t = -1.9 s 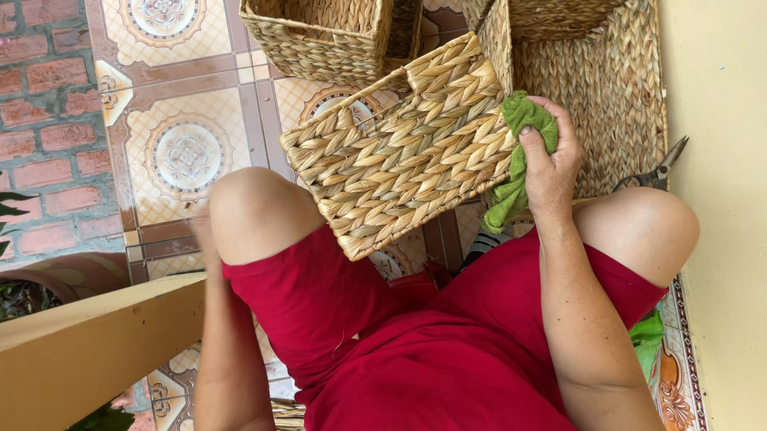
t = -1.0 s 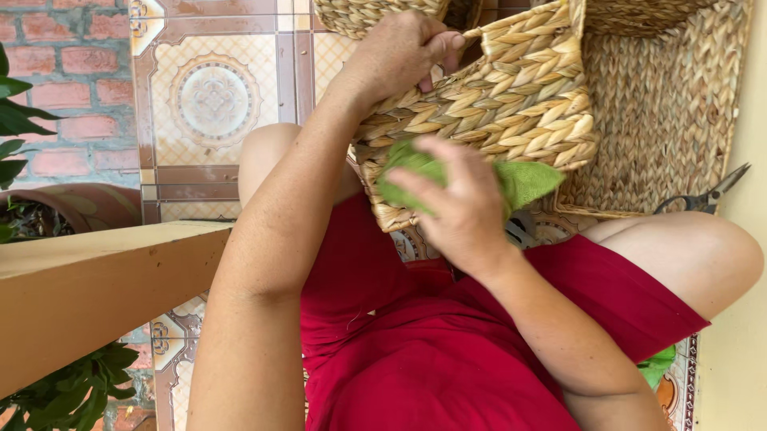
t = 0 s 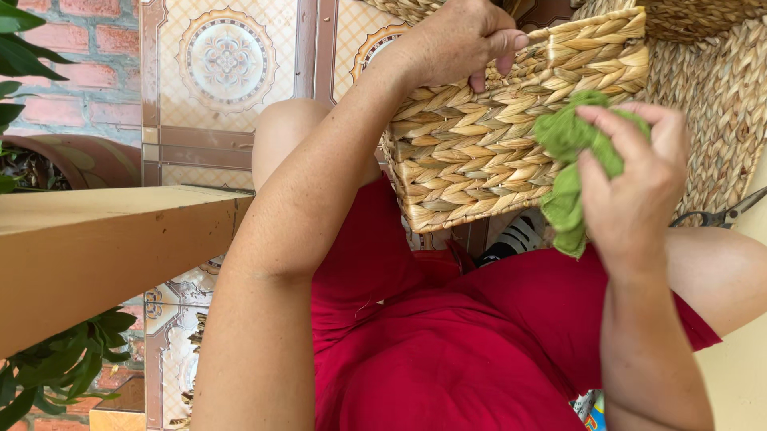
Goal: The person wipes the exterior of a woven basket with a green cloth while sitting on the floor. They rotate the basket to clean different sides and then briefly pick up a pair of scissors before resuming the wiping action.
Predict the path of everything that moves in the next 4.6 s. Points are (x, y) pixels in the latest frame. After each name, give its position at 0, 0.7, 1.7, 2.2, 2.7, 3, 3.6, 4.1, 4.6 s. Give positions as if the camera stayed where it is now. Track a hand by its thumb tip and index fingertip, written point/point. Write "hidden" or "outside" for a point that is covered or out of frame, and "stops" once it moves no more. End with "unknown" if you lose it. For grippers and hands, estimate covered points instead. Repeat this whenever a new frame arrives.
narrow rectangular woven basket: (509, 126) (506, 125) (485, 146) (482, 153) (554, 134) (547, 151) (598, 154) (583, 154) (581, 143)
green wiping cloth: (578, 162) (587, 152) (593, 204) (699, 191) (694, 249) (687, 268) (755, 273) (733, 211) (749, 205)
left hand: (528, 38)/(507, 62) (522, 38)/(503, 54) (575, 19)/(549, 26) (251, 12)/(292, 36) outside/(400, 5) outside/(384, 45) (425, 41)/(410, 58) (407, 37)/(388, 53) (631, 149)/(697, 144)
right hand: (569, 158)/(563, 127) (595, 167)/(591, 140) (611, 159)/(599, 130) (742, 154)/(730, 126) (718, 229)/(738, 198) (712, 248)/(730, 222) outside (754, 160)/outside outside

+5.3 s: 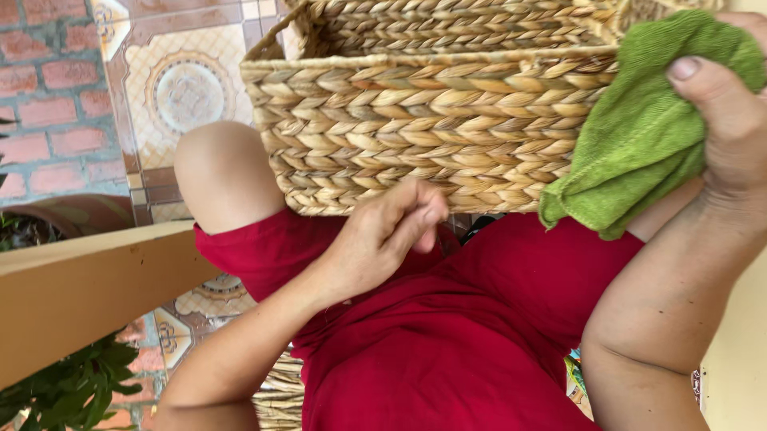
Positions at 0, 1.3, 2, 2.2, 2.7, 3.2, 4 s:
narrow rectangular woven basket: (443, 108) (420, 108) (427, 107) (437, 107) (465, 106) stops
green wiping cloth: (641, 126) (525, 109) (390, 122) (349, 119) (367, 112) (591, 167) (699, 146)
left hand: (428, 213)/(430, 218) (267, 13)/(313, 55) (286, 26)/(320, 79) (293, 28)/(319, 80) (300, 40)/(318, 82) (282, 26)/(306, 23) (298, 19)/(326, 37)
right hand: (686, 77)/(701, 22) (530, 88)/(543, 40) (381, 126)/(345, 91) (330, 132)/(284, 101) (347, 137)/(304, 106) (605, 130)/(568, 109) (722, 121)/(765, 59)

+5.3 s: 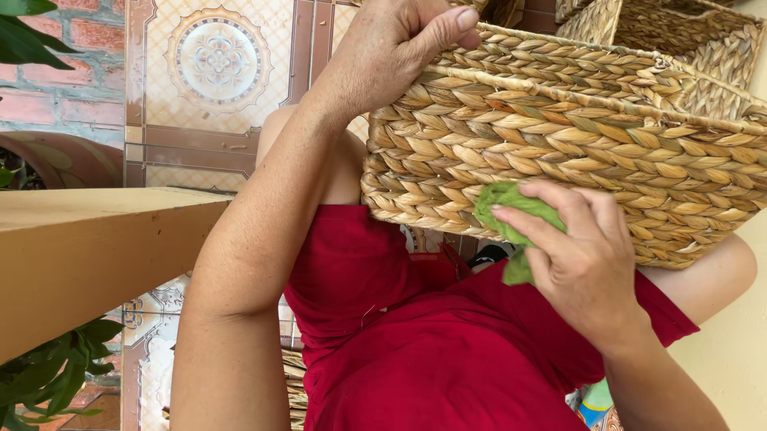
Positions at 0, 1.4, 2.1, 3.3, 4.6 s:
narrow rectangular woven basket: (557, 144) (575, 148) (588, 134) (567, 142) (575, 133)
green wiping cloth: (515, 221) (703, 238) (591, 206) (642, 237) (634, 229)
left hand: (469, 15)/(469, 38) (542, 86)/(506, 77) (555, 80)/(524, 69) (551, 78)/(523, 79) (543, 77)/(525, 74)
right hand: (528, 234)/(494, 206) (715, 234)/(730, 201) (587, 243)/(598, 219) (644, 246)/(655, 208) (653, 231)/(670, 185)

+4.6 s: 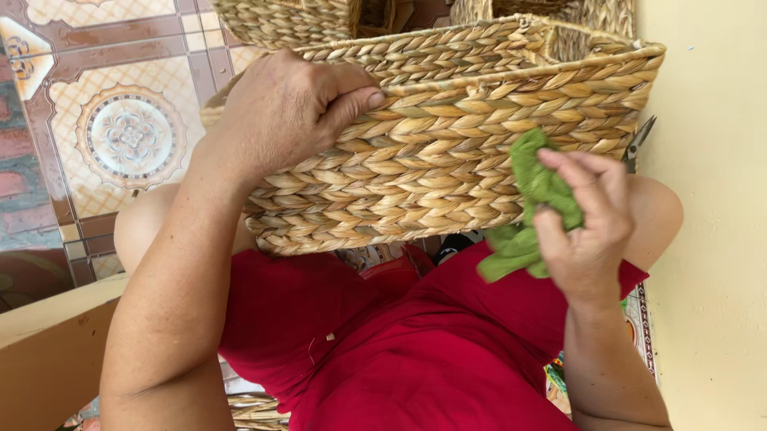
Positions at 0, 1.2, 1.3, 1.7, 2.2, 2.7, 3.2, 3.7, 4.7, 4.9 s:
narrow rectangular woven basket: (437, 138) (426, 155) (419, 152) (419, 158) (419, 153) (435, 146) stops
green wiping cloth: (537, 206) (348, 224) (364, 223) (354, 227) (407, 230) (501, 233) (559, 187) (577, 166) (408, 193) (432, 196)
left hand: (381, 96)/(373, 95) (389, 102)/(379, 103) (390, 105)/(382, 104) (393, 107)/(378, 104) (386, 100)/(371, 104) (378, 103)/(370, 99) (370, 97)/(357, 91) (364, 101)/(354, 93) (363, 101)/(351, 102) (365, 101)/(355, 97)
right hand: (557, 202)/(553, 156) (357, 237)/(312, 216) (377, 237)/(333, 219) (327, 256)/(280, 237) (391, 270)/(353, 251) (503, 242)/(478, 232) (550, 191)/(572, 148) (595, 146)/(634, 92) (358, 195)/(336, 161) (420, 183)/(402, 165)

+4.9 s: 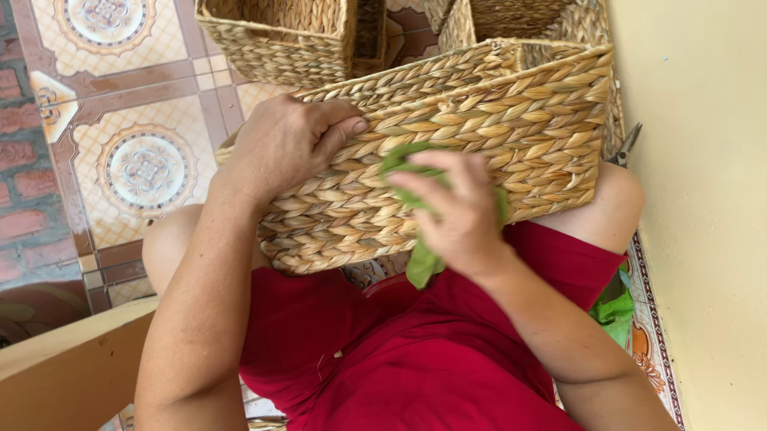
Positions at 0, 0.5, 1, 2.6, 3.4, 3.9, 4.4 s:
narrow rectangular woven basket: (425, 156) (431, 153) (428, 157) (472, 153) (423, 189) (411, 182) (420, 176)
green wiping cloth: (431, 204) (447, 196) (616, 173) (624, 180) (538, 229) (542, 221) (558, 210)
left hand: (365, 122)/(357, 120) (364, 124)/(358, 121) (362, 125)/(351, 119) outside/(516, 10) (344, 154)/(334, 152) (598, 429)/(609, 428) unknown
right hand: (420, 193)/(402, 176) (435, 214)/(414, 182) (646, 153)/(671, 102) (644, 162)/(647, 118) (535, 181)/(522, 145) (520, 176)/(516, 150) (521, 169)/(518, 135)

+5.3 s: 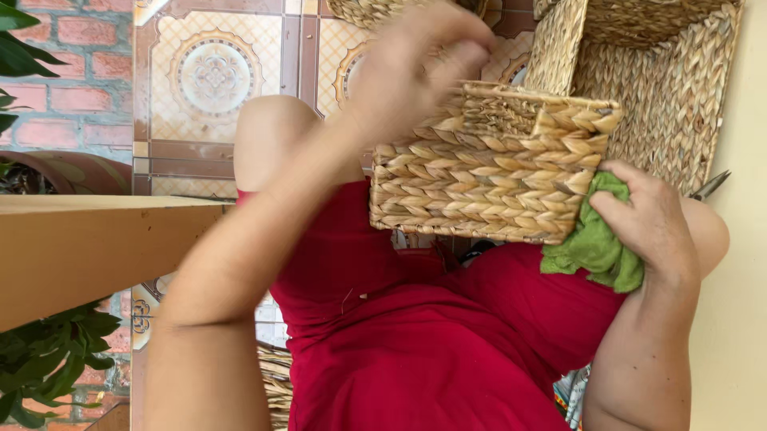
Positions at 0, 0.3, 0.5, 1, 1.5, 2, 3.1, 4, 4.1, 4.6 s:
narrow rectangular woven basket: (491, 165) (487, 145) (484, 142) (493, 146) (485, 143) stops
green wiping cloth: (596, 239) (644, 171) (618, 146) (480, 101) (477, 124) (513, 134) (489, 165) (481, 198) (461, 208) (489, 208)
left hand: (482, 81)/(477, 68) (434, 74)/(424, 86) (445, 75)/(432, 91) (442, 97)/(437, 101) (450, 87)/(419, 102) (473, 95)/(451, 99) (478, 100)/(465, 110) (473, 97)/(457, 107) (474, 102)/(456, 105) (468, 98)/(445, 101)
right hand: (599, 194)/(599, 164) (677, 152)/(712, 106) (659, 135)/(715, 81) (428, 148)/(402, 109) (427, 159)/(394, 120) (469, 173)/(439, 131) (440, 187)/(405, 153) (439, 228)/(413, 193) (418, 237)/(389, 203) (457, 242)/(432, 205)

